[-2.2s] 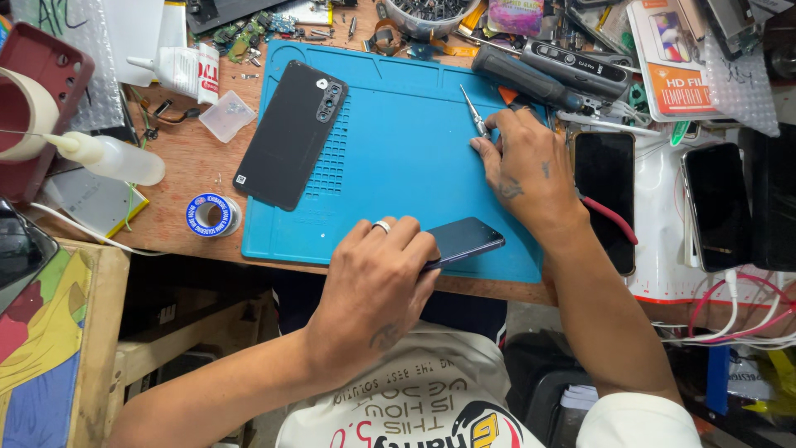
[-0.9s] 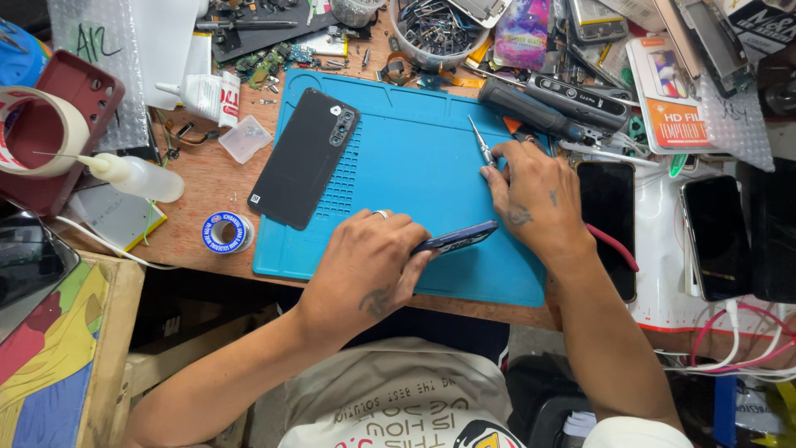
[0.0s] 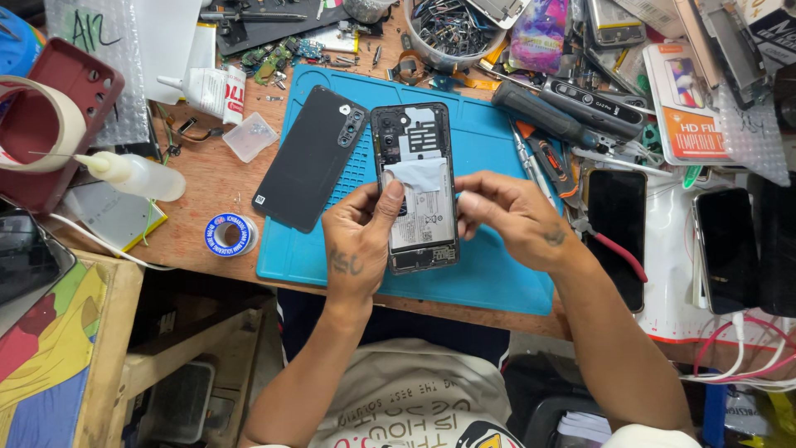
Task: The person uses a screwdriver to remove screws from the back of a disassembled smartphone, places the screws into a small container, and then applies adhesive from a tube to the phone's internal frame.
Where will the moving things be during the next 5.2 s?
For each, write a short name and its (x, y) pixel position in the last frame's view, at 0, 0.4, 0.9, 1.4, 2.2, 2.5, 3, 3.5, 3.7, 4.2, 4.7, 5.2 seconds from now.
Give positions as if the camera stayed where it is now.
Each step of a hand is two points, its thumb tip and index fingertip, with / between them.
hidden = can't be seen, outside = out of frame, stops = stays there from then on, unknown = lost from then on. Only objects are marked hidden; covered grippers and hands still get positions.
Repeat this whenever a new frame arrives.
opened smartphone without back cover: (415, 188) (416, 194) (424, 201) (438, 198) (426, 199) (425, 200) (424, 199) (436, 196) (432, 194) (426, 195) (420, 195) (409, 192)
left hand: (396, 186)/(408, 187) (396, 194)/(406, 191) (422, 220)/(417, 204) (436, 228)/(426, 206) (425, 224)/(416, 208) (423, 224)/(416, 209) (423, 224)/(416, 209) (434, 229)/(422, 207) (433, 226)/(422, 205) (426, 225)/(415, 209) (420, 220)/(414, 208) (404, 208)/(400, 202)
right hand: (466, 198)/(447, 189) (455, 219)/(441, 200) (462, 205)/(458, 203) (459, 202)/(468, 203) (465, 206)/(472, 205) (468, 206)/(472, 206) (467, 196)/(468, 193) (459, 197)/(468, 198) (460, 196)/(468, 198) (471, 198)/(475, 199) (487, 185)/(489, 194) (502, 163)/(494, 177)

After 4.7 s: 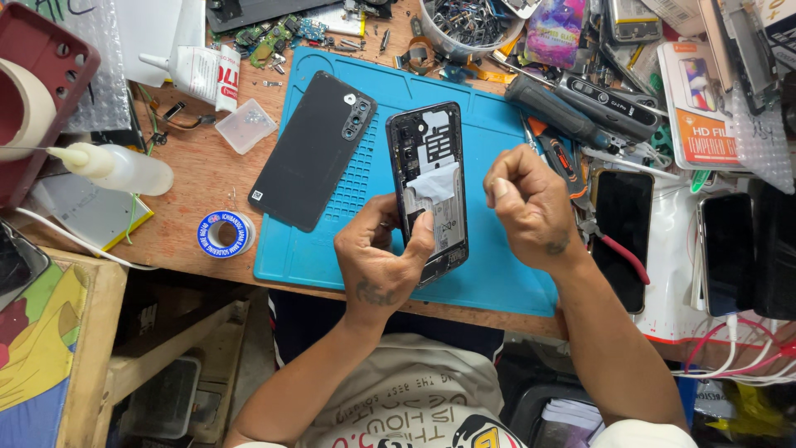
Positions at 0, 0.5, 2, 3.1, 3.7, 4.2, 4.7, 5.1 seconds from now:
opened smartphone without back cover: (429, 190) (417, 187) (414, 185) (428, 192) (423, 200) (416, 234) (414, 245) (419, 226)
white adhesive tube: (205, 75) (205, 75) (205, 75) (205, 75) (205, 75) (205, 75) (197, 89) (412, 90)
small white tube cap: (153, 60) (153, 60) (153, 60) (153, 60) (153, 60) (153, 60) (162, 81) (396, 46)
left hand: (430, 217)/(422, 203) (413, 204)/(406, 197) (418, 212)/(407, 199) (420, 203)/(419, 197) (415, 212)/(416, 203) (402, 229)/(397, 237) (408, 230)/(398, 237) (394, 227)/(389, 195)
right hand: (498, 181)/(499, 191) (514, 158)/(504, 172) (457, 207)/(469, 209) (478, 180)/(481, 162) (436, 183)/(441, 159) (172, 130)/(129, 69) (187, 123)/(126, 61) (376, 133)/(370, 57)

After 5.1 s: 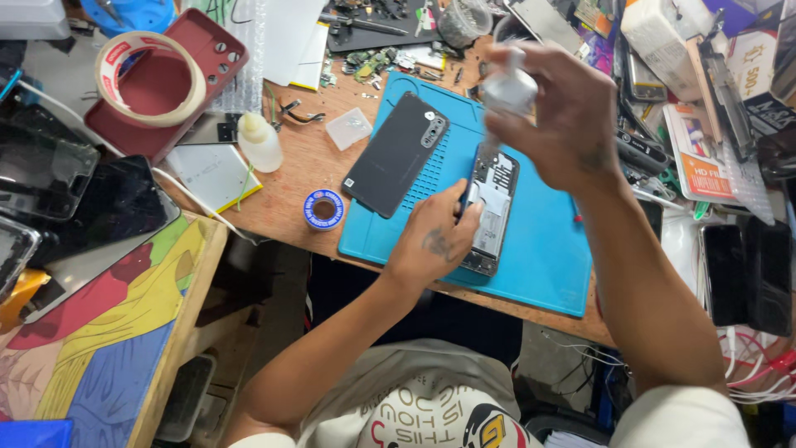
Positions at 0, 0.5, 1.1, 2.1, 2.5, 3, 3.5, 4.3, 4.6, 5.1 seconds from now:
opened smartphone without back cover: (490, 209) (512, 198) (519, 193) (519, 193) (519, 193) (519, 193) (519, 193) (514, 199) stops
white adhesive tube: (507, 95) (538, 184) (529, 188) (537, 193) (537, 196) (583, 161) (568, 163) (558, 183) (553, 187) (551, 183)
small white tube cap: (515, 57) (552, 155) (541, 157) (508, 185) (506, 197) (490, 159) (476, 125) stops
left hand: (479, 202)/(465, 182) (511, 235)/(478, 188) (517, 236)/(485, 191) (544, 181)/(548, 173) (548, 181)/(511, 199) (513, 135)/(491, 159) (502, 121)/(494, 108) (515, 226)/(464, 191) (508, 213)/(461, 185) (524, 197)/(497, 176)
right hand: (494, 117)/(501, 60) (560, 185)/(546, 153) (544, 187)/(536, 161) (560, 192)/(546, 167) (555, 201)/(557, 171) (586, 166)/(591, 146) (572, 163)/(582, 143) (576, 177)/(572, 168) (573, 183)/(569, 174) (576, 175)/(562, 168)

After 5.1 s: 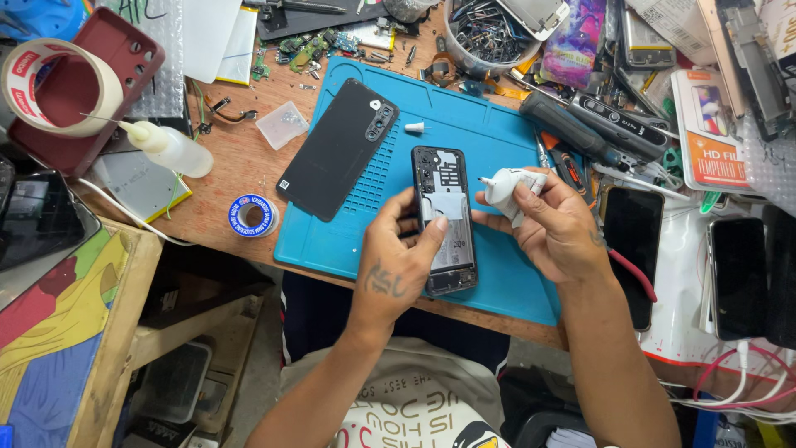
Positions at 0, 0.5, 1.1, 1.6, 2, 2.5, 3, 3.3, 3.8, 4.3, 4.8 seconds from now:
white adhesive tube: (512, 189) (514, 186) (530, 169) (527, 168) (536, 167) (540, 167) (538, 167) stops
small white tube cap: (414, 127) (414, 127) (414, 127) (414, 127) (414, 127) (414, 127) (414, 127) (414, 127) (431, 116) (464, 148) (470, 157)
left hand: (445, 217)/(426, 189) (447, 210)/(441, 180) (438, 212)/(450, 189) (439, 208)/(449, 188) (449, 209)/(449, 194) (446, 211)/(417, 163) (437, 236)/(416, 182) (426, 205)/(421, 175) (438, 118)/(436, 110) (473, 155)/(476, 138) (476, 162)/(478, 143)
right hand: (525, 185)/(511, 175) (528, 186)/(516, 171) (520, 176)/(532, 156) (523, 173)/(531, 156) (547, 167)/(554, 147) (551, 167)/(557, 145) (551, 167)/(556, 145) (549, 168)/(555, 146) (556, 168)/(554, 148) (549, 163)/(542, 147) (543, 167)/(536, 153)

